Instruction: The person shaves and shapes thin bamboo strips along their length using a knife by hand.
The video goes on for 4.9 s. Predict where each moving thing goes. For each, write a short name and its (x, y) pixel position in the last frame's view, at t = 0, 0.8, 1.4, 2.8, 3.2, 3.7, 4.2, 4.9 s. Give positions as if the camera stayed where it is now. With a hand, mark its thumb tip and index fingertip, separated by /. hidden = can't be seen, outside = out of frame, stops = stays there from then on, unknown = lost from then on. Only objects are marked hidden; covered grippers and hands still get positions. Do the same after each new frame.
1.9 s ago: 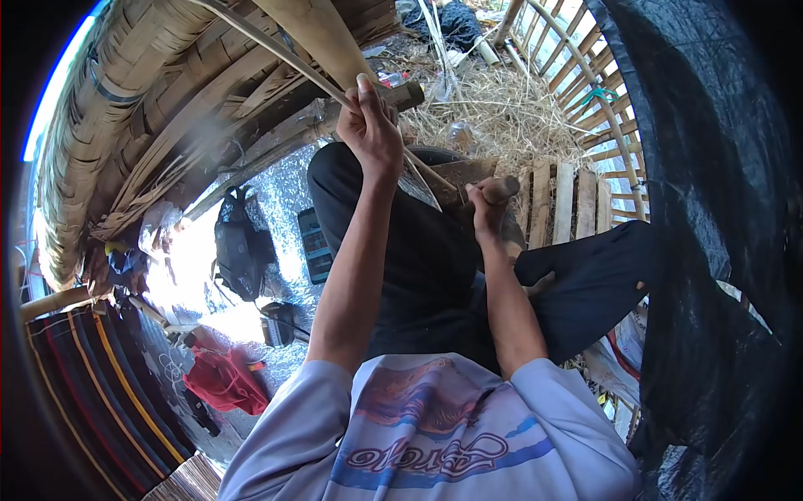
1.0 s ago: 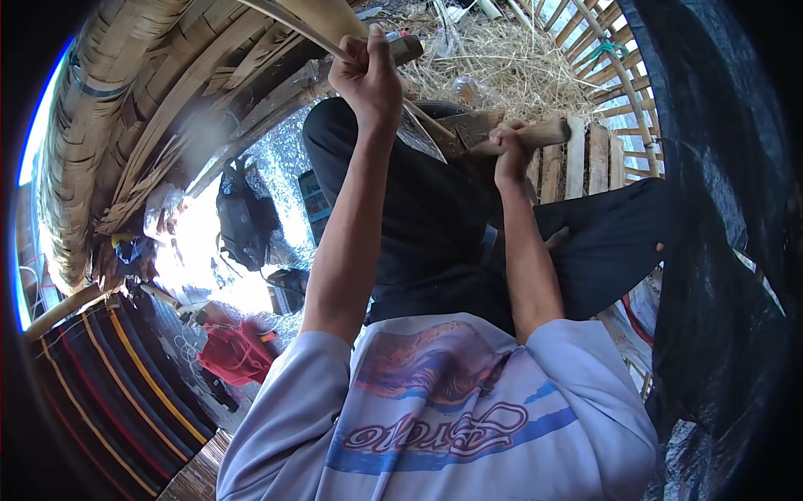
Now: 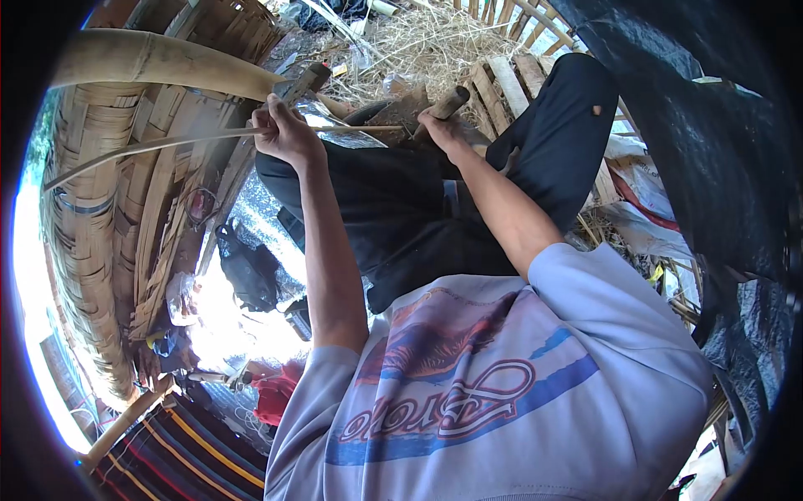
thin bamboo strip: (241, 132) (252, 67) outside (317, 49) (320, 45) (249, 62) (249, 92) (254, 110)
knife with wooden handle: (442, 109) (475, 128) (506, 162) (578, 56) (572, 48) (580, 71) (468, 105) (439, 115)
left hand: (271, 98)/(280, 118) (287, 47)/(307, 62) (331, 2)/(346, 31) (256, 31)/(273, 42) (266, 29)/(280, 45) (263, 47)/(281, 59) (262, 72)/(285, 86) (271, 86)/(296, 100)
right hand: (421, 114)/(423, 116) (450, 121)/(457, 119) (485, 153)/(490, 152) (578, 63)/(583, 59) (572, 52)/(575, 49) (563, 60)/(568, 61) (461, 99)/(462, 97) (422, 109)/(423, 110)

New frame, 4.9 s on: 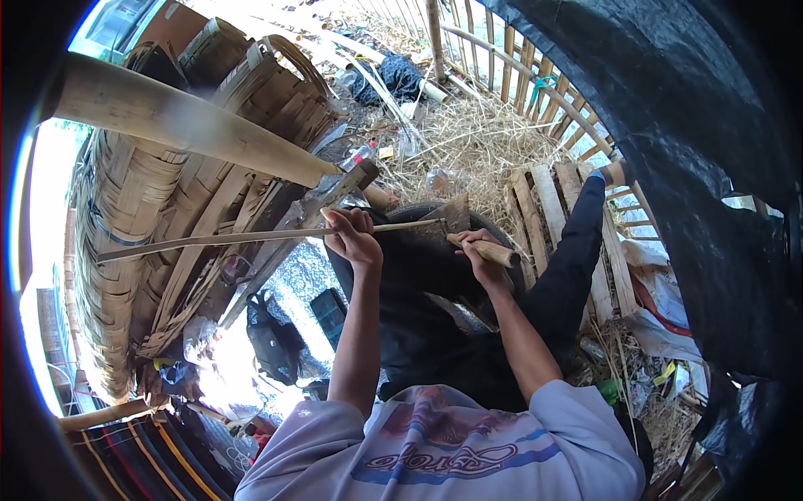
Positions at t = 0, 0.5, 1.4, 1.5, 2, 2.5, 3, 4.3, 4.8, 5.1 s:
thin bamboo strip: (307, 233) (308, 233) (320, 237) (317, 240) (316, 240) (320, 227) (320, 226) (319, 205) (325, 199) (324, 197)
knife with wooden handle: (479, 248) (475, 245) (477, 232) (478, 233) (475, 223) (485, 230) (482, 223) (477, 216) (482, 210) (480, 208)
left hand: (327, 214)/(349, 228) (325, 213)/(346, 225) (335, 216)/(356, 228) (331, 220)/(352, 232) (328, 218)/(349, 231) (336, 207)/(358, 222) (332, 204)/(354, 219) (340, 186)/(359, 205) (348, 183)/(365, 202) (348, 183)/(365, 202)
right hand: (464, 240)/(465, 240) (456, 238)/(459, 238) (459, 226)/(462, 229) (459, 228)/(461, 230) (453, 219)/(459, 224) (469, 222)/(470, 228) (465, 215)/(468, 222) (466, 206)/(466, 212) (466, 209)/(468, 215) (477, 199)/(477, 205)

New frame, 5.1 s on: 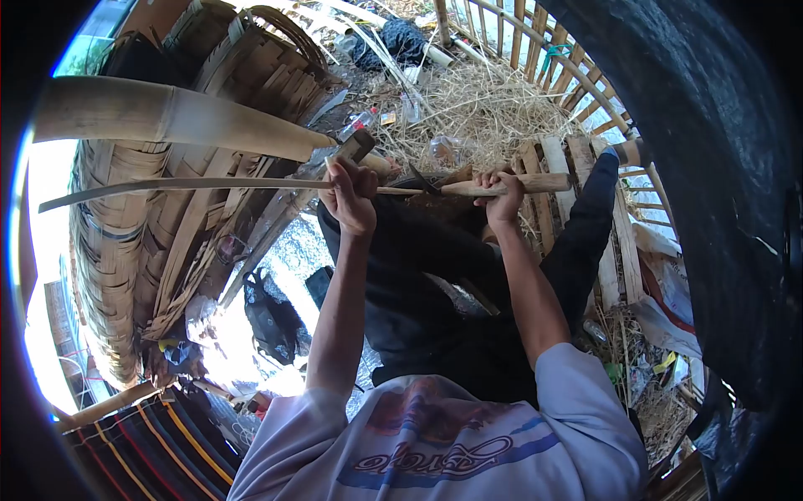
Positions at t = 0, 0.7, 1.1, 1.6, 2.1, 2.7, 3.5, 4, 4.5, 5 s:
thin bamboo strip: (301, 184) (293, 192) (291, 188) (288, 190) (285, 185) (279, 198) (293, 184) (291, 188) (286, 197) (283, 203)
knife with wooden handle: (483, 187) (474, 179) (472, 185) (477, 193) (488, 200) (484, 208) (465, 230) (473, 221) (472, 218) (464, 222)
left hand: (326, 168)/(349, 186) (308, 170)/(334, 192) (310, 169)/(333, 187) (305, 170)/(328, 188) (297, 167)/(322, 184) (291, 176)/(316, 194) (307, 161)/(333, 180) (304, 163)/(330, 184) (296, 172)/(322, 193) (296, 180)/(323, 197)
right hand: (479, 177)/(479, 183) (479, 170)/(475, 180) (463, 177)/(461, 186) (456, 188)/(458, 198) (497, 188)/(493, 196) (489, 197)/(482, 201) (454, 227)/(453, 231) (475, 213)/(468, 217) (459, 206)/(460, 213) (444, 212)/(448, 219)

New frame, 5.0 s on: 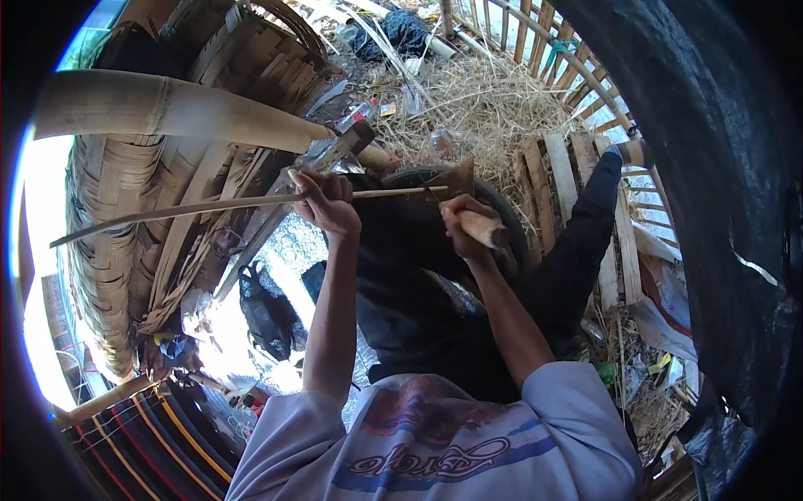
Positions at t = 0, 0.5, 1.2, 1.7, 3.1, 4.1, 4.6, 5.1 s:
thin bamboo strip: (279, 199) (278, 198) (289, 193) (292, 193) (287, 187) (292, 192) (284, 193) (289, 187)
left hand: (292, 176)/(321, 193) (290, 176)/(317, 195) (300, 169)/(329, 190) (304, 169)/(331, 191) (297, 165)/(325, 184) (306, 165)/(334, 185) (296, 170)/(324, 185) (302, 166)/(331, 183)
right hand: (446, 210)/(450, 217) (455, 214)/(453, 221) (463, 210)/(462, 217) (466, 203)/(466, 209) (461, 207)/(463, 213) (458, 209)/(463, 213) (459, 208)/(462, 210) (449, 213)/(454, 215)

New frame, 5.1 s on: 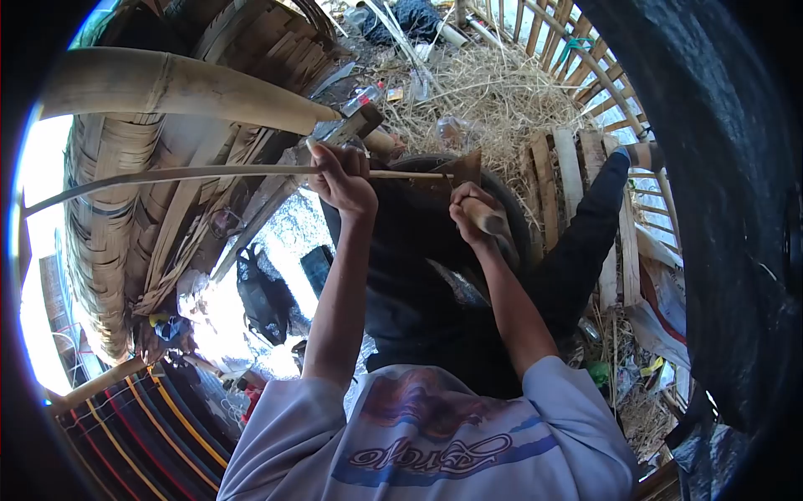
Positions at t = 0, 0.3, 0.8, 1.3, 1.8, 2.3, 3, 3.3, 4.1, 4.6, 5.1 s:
thin bamboo strip: (294, 169) (293, 168) (282, 184) (275, 189) (294, 207) (300, 199) (285, 188) (303, 143) (197, 221) (221, 383) (298, 438)
knife with wooden handle: (473, 208) (470, 209) (465, 200) (451, 228) (460, 212) (457, 216) (445, 223) (490, 236) (526, 247) (559, 324) (505, 499)
left hand: (309, 148)/(338, 167) (308, 145)/(337, 167) (297, 152)/(323, 176) (288, 164)/(315, 182) (306, 177)/(331, 192) (317, 174)/(340, 188) (317, 166)/(339, 180) (332, 151)/(357, 149) unknown
right hand: (457, 204)/(462, 205) (451, 210)/(456, 209) (446, 200)/(453, 200) (430, 233)/(442, 227) (440, 212)/(451, 210) (437, 223)/(448, 216) (422, 226)/(433, 218) (464, 231)/(471, 233) (516, 235)/(518, 236) (581, 332)/(568, 322) outside

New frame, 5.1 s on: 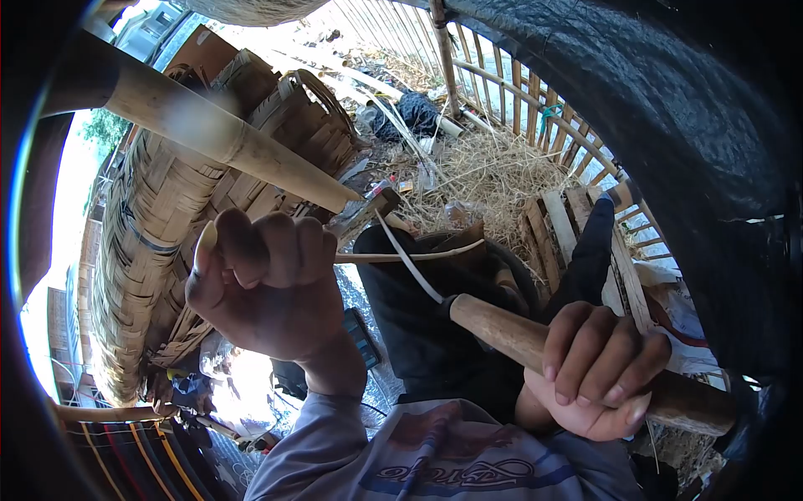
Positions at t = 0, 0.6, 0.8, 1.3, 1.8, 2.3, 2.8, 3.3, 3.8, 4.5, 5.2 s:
thin bamboo strip: (383, 258) (428, 225) (452, 227) (517, 245) (536, 257) (538, 266) (505, 305) (500, 284) (501, 292) (500, 303) (516, 301)
knife with wooden handle: (521, 341) (520, 328) (534, 318) (579, 326) (589, 328) (594, 349) (572, 380) (552, 402) (543, 415) (557, 407) (551, 393)
left hand: (190, 243)/(243, 278) (243, 277)/(326, 303) (294, 273)/(364, 291) (428, 282)/(465, 273) (440, 301)/(472, 297) (337, 295)/(422, 313) (313, 413)/(388, 390) (310, 406)/(386, 379) (309, 411)/(381, 381) (319, 424)/(393, 389) (336, 438)/(422, 405)
right hand: (648, 408)/(625, 386) (598, 445)/(594, 416) (619, 401)/(611, 383) (659, 380)/(646, 369) (652, 378)/(647, 372) (665, 410)/(653, 398) (645, 446)/(640, 429) (674, 450)/(649, 461) (594, 492)/(603, 495) outside/(611, 487) (597, 487)/(617, 470)

